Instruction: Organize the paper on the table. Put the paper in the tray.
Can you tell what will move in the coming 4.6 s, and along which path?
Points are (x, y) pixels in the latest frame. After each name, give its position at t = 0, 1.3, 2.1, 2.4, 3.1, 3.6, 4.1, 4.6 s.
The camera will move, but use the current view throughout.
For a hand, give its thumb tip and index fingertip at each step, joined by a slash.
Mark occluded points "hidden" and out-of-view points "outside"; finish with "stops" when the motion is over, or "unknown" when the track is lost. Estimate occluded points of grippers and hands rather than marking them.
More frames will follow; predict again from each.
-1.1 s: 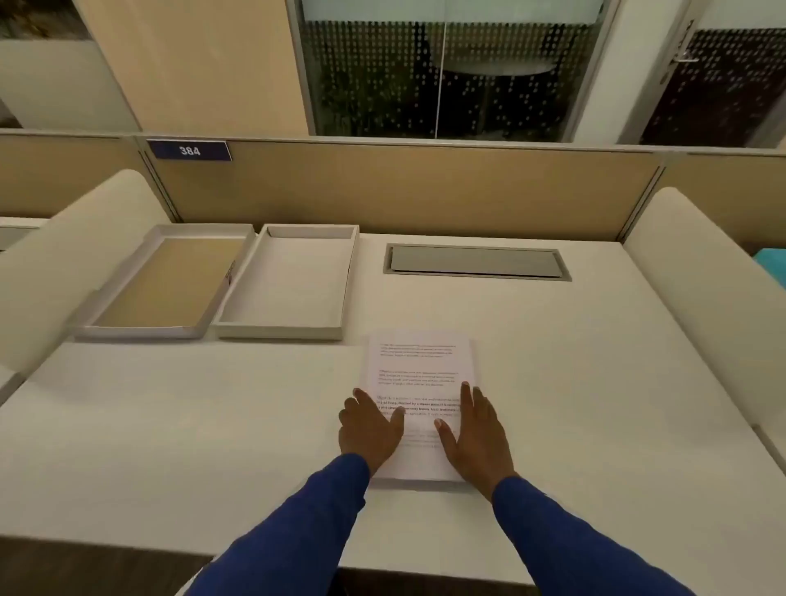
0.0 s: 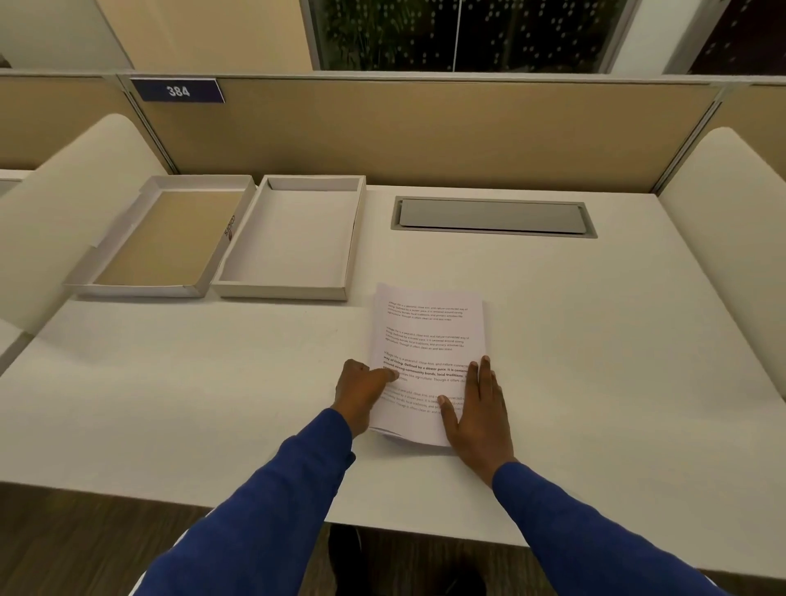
stack of printed paper: (429, 365) (440, 352) (431, 323) (434, 321) (440, 320) (441, 334) (412, 319) (307, 255)
left hand: (396, 375)/(374, 373) (392, 355)/(398, 321) (353, 254)/(383, 259) (361, 245)/(391, 251) (398, 309)/(394, 282) (398, 333)/(392, 314) (371, 329)/(368, 316) (281, 277)/(276, 257)
right hand: (443, 397)/(479, 361) (489, 337)/(485, 329) (532, 272)/(511, 258) (532, 259)/(499, 250) (474, 321)/(481, 302) (473, 351)/(483, 331) (442, 328)/(452, 311) (340, 263)/(348, 254)

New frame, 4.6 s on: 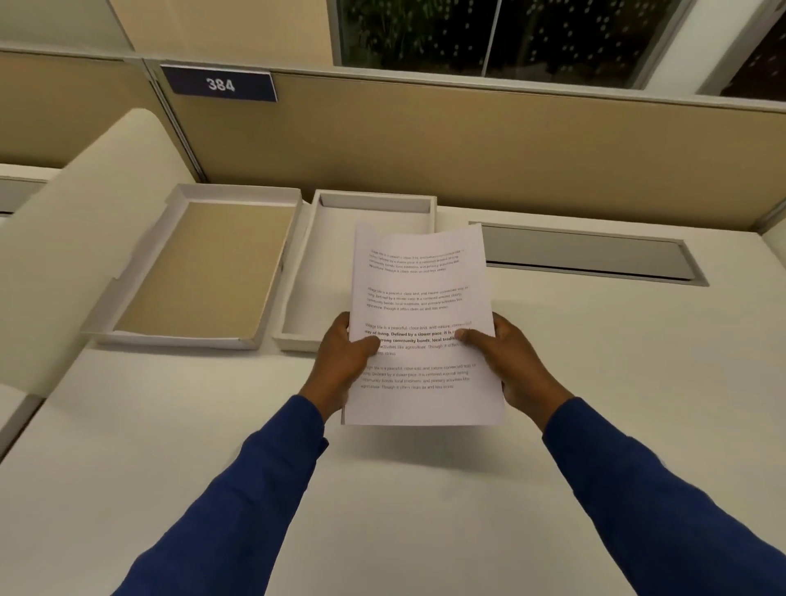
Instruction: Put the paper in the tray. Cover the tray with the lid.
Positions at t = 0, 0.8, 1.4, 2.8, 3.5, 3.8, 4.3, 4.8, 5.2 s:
stack of printed paper: (421, 323) (368, 260) (361, 273) (361, 273) (361, 273) hidden hidden hidden hidden
green and white box lid: (203, 265) (203, 265) (203, 265) (197, 252) (352, 262) (361, 274) (361, 282) (359, 285) (365, 287)
left hand: (377, 344)/(372, 318) (340, 274)/(331, 263) (343, 292)/(309, 269) (192, 314)/(160, 308) (307, 345)/(316, 310) (316, 331)/(277, 304) (305, 334)/(267, 308) (308, 350)/(274, 325) (327, 307)/(294, 277)
right hand: (457, 332)/(460, 317) (402, 285)/(401, 276) (430, 309)/(442, 288) (421, 335)/(439, 312) (448, 248)/(431, 262) (430, 299)/(448, 293) (433, 331)/(444, 313) (424, 341)/(444, 314) (404, 310)/(432, 285)

